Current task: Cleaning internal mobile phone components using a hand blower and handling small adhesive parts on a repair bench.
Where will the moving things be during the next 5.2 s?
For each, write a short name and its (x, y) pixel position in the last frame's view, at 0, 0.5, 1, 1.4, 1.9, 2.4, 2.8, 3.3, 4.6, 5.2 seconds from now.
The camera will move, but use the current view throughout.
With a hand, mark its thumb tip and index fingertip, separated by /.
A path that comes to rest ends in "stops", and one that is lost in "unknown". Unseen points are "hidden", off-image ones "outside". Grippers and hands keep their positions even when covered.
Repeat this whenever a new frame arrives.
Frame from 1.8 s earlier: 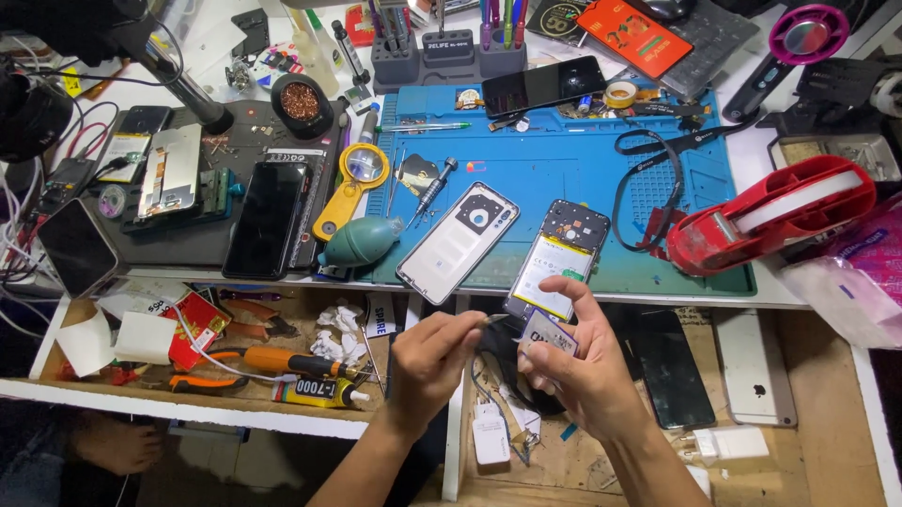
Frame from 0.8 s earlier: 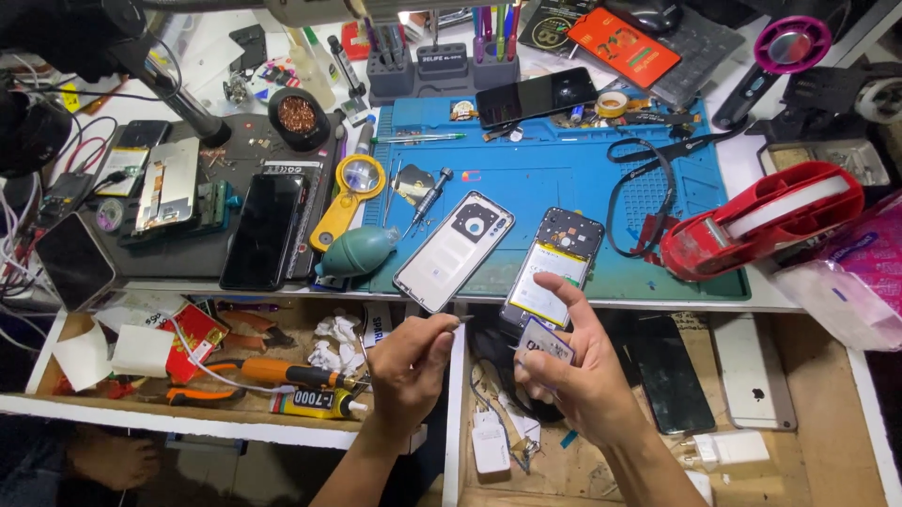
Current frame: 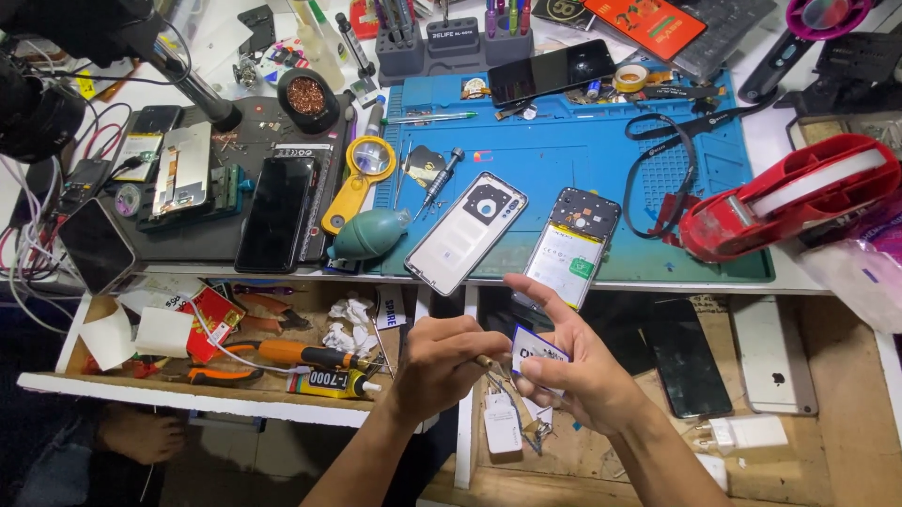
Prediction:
small white and blue printed card: (538, 353) (523, 346) (526, 353) (521, 364) (528, 363) (536, 328) (533, 328) (521, 340) (549, 329) (568, 325)
craft knife with wooden handle: (490, 366) (471, 326) (479, 326) (487, 337) (503, 386) (464, 397) (424, 285) (348, 277) (484, 315) (509, 330)
left hand: (500, 343)/(507, 348) (496, 338)/(489, 352) (505, 347)/(509, 343) (508, 348)/(494, 357) (496, 344)/(502, 358) (483, 353)/(478, 357) (447, 285)/(443, 292) (378, 282)/(377, 277) (525, 327)/(518, 346) (504, 342)/(517, 323)
right hand: (523, 367)/(509, 280) (504, 366)/(502, 326) (514, 346)/(503, 356) (519, 339)/(512, 370) (513, 332)/(512, 367) (542, 304)/(525, 335) (539, 313)/(525, 327) (525, 327)/(514, 323) (529, 337)/(517, 312) (548, 317)/(555, 324)

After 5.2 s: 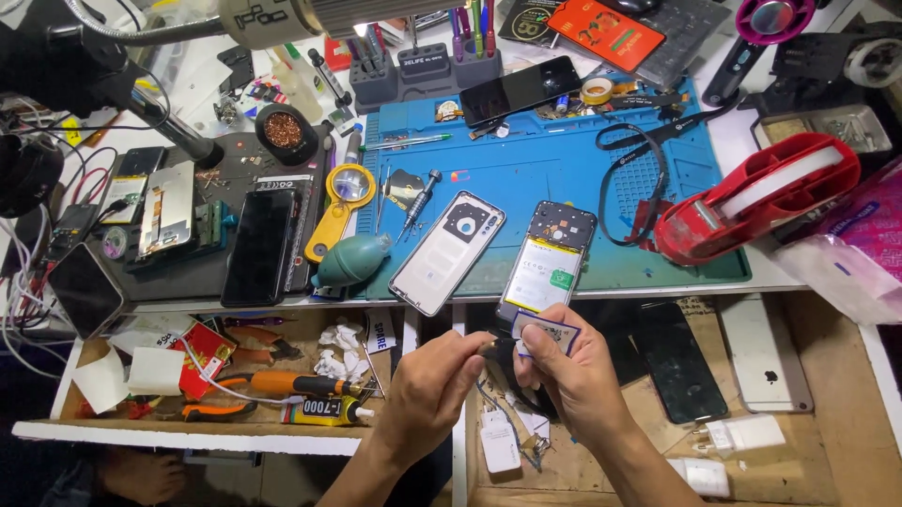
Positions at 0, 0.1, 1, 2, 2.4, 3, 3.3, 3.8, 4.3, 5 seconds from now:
craft knife with wooden handle: (486, 345) (487, 350) (506, 360) (503, 360) (499, 353) (501, 358) (482, 353) (501, 359) (501, 356) (495, 370)
left hand: (482, 358)/(495, 338) (488, 363)/(496, 347) (497, 366)/(502, 372) (497, 362)/(506, 359) (494, 361)/(501, 355) (494, 360)/(503, 358) (473, 362)/(490, 360) (495, 365)/(507, 359) (498, 361)/(507, 351) (487, 374)/(497, 368)
right hand: (526, 329)/(534, 335) (527, 332)/(537, 338) (530, 349)/(537, 353) (535, 354)/(557, 331) (526, 357)/(553, 334) (533, 355)/(560, 332) (532, 351)/(560, 329) (535, 354)/(562, 329) (533, 359)/(558, 334) (526, 361)/(551, 331)

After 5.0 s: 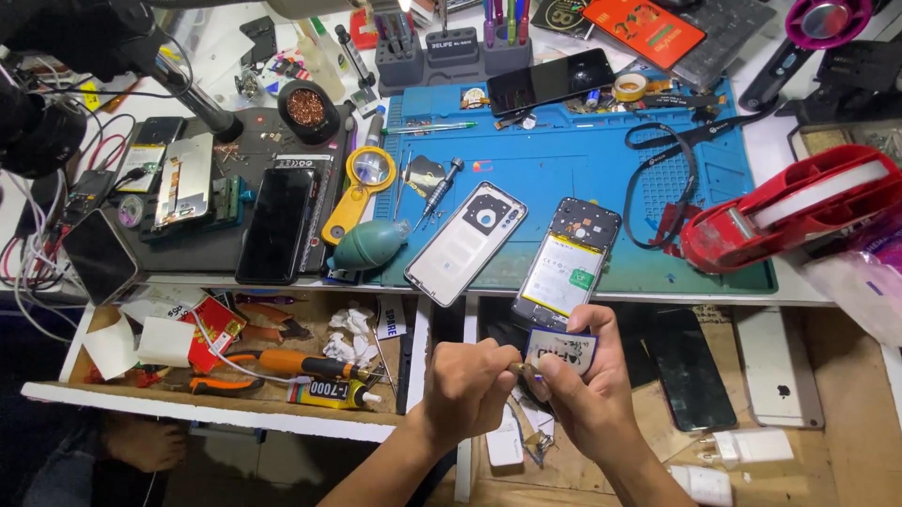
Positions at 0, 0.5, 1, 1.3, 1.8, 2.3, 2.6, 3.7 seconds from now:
small white and blue printed card: (561, 352) (543, 361) (537, 358) (534, 363) (528, 352) (640, 290) (635, 295) (559, 326)
craft knife with wooden handle: (514, 368) (476, 350) (505, 371) (495, 366) (410, 270) (499, 257) (436, 242) (521, 326)
left hand: (507, 371)/(515, 365) (508, 357)/(501, 374) (501, 359)/(499, 358) (479, 339)/(466, 350) (437, 284)/(441, 279) (497, 269)/(496, 264) (442, 260)/(445, 260) (550, 334)/(551, 332)
right hand: (546, 361)/(573, 332) (529, 372)/(553, 332) (525, 367)/(530, 336) (521, 378)/(525, 345) (529, 353)/(524, 330) (633, 305)/(647, 281) (629, 303)/(641, 287) (546, 330)/(542, 320)

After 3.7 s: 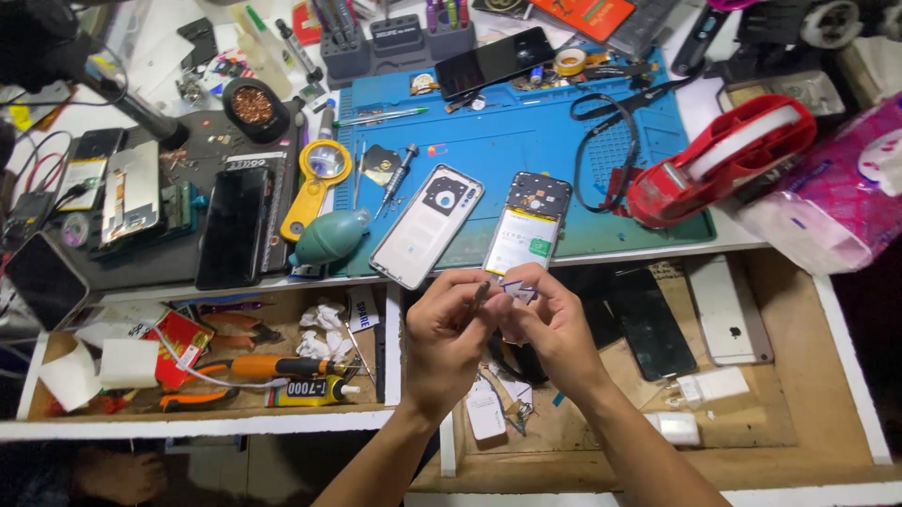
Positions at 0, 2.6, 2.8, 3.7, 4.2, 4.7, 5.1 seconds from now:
small white and blue printed card: (517, 293) (588, 363) (559, 333) (518, 244) (535, 237) (539, 230) (565, 251)
craft knife with wooden handle: (479, 294) (565, 358) (521, 340) (410, 250) (418, 221) (503, 138) (546, 132)
left hand: (506, 298)/(508, 297) (581, 362)/(581, 358) (544, 337)/(551, 329) (402, 242)/(429, 214) (422, 227)/(429, 213) (488, 141)/(499, 142) (612, 116)/(617, 117)

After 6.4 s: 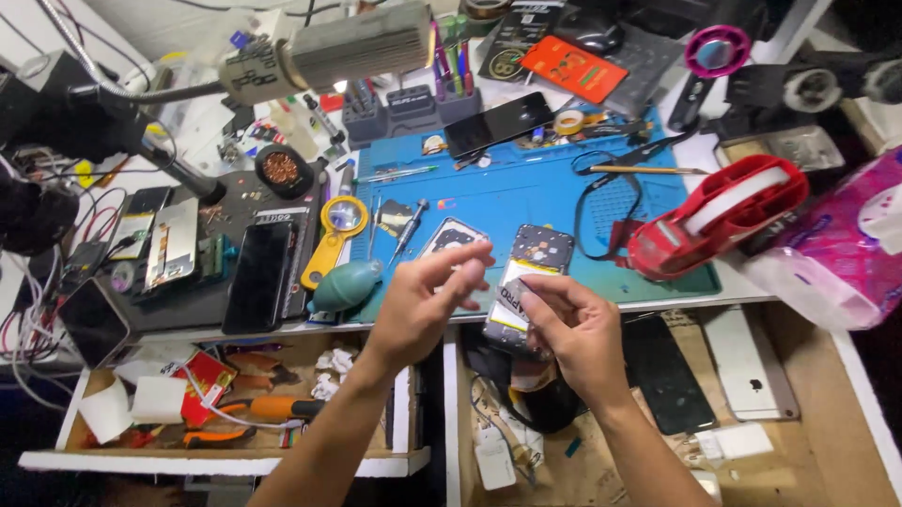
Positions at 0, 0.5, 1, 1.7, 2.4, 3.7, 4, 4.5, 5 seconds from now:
small white and blue printed card: (516, 296) (478, 331) (473, 333) (478, 334) (485, 337) (481, 350) stops
left hand: (485, 267)/(498, 247) (458, 337)/(447, 319) (467, 342)/(458, 335) (468, 350)/(468, 338) (456, 353)/(465, 334) (451, 359)/(465, 345) (456, 364)/(462, 357) (457, 364)/(448, 369) (447, 352)/(439, 357)
right hand: (523, 298)/(521, 283) (491, 343)/(486, 330) (497, 350)/(497, 332) (493, 339)/(491, 327) (491, 333)/(481, 334) (480, 353)/(473, 337) (476, 359)/(468, 344) (473, 366)/(466, 353) (480, 358)/(475, 342)

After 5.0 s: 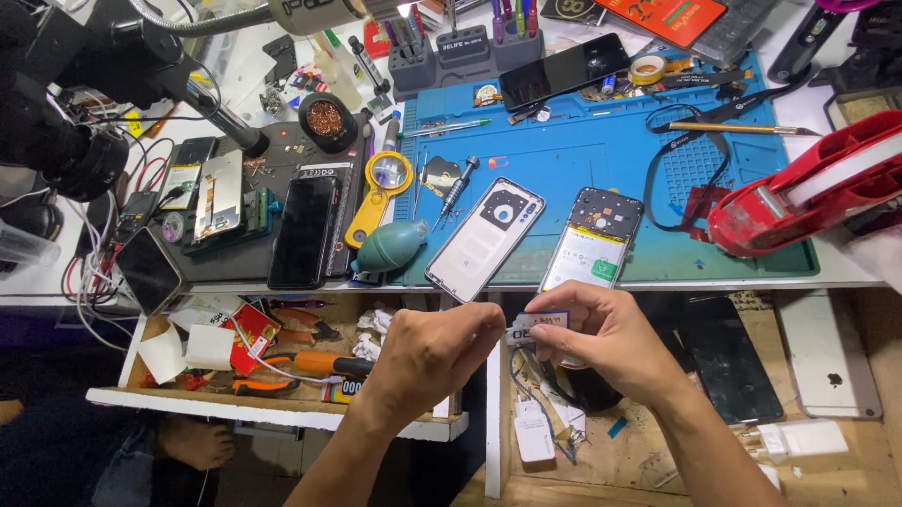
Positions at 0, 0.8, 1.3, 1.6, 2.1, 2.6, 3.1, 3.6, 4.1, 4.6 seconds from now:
small white and blue printed card: (537, 328) (553, 306) (603, 268) (608, 262) (563, 295) (551, 294) (550, 297) (549, 299) (561, 287) (555, 294)
left hand: (501, 325)/(492, 329) (481, 294)/(486, 289) (519, 252)/(519, 254) (512, 253)/(510, 240) (536, 304)/(540, 286) (524, 295)/(525, 275) (519, 302)/(525, 284) (515, 314)/(528, 294) (525, 301)/(536, 286) (521, 304)/(535, 291)
right hand: (532, 333)/(526, 315) (551, 314)/(544, 286) (631, 255)/(604, 240) (643, 250)/(617, 236) (575, 287)/(556, 266) (565, 301)/(552, 263) (563, 308)/(565, 260) (561, 307)/(557, 281) (568, 292)/(568, 273) (564, 298)/(561, 281)

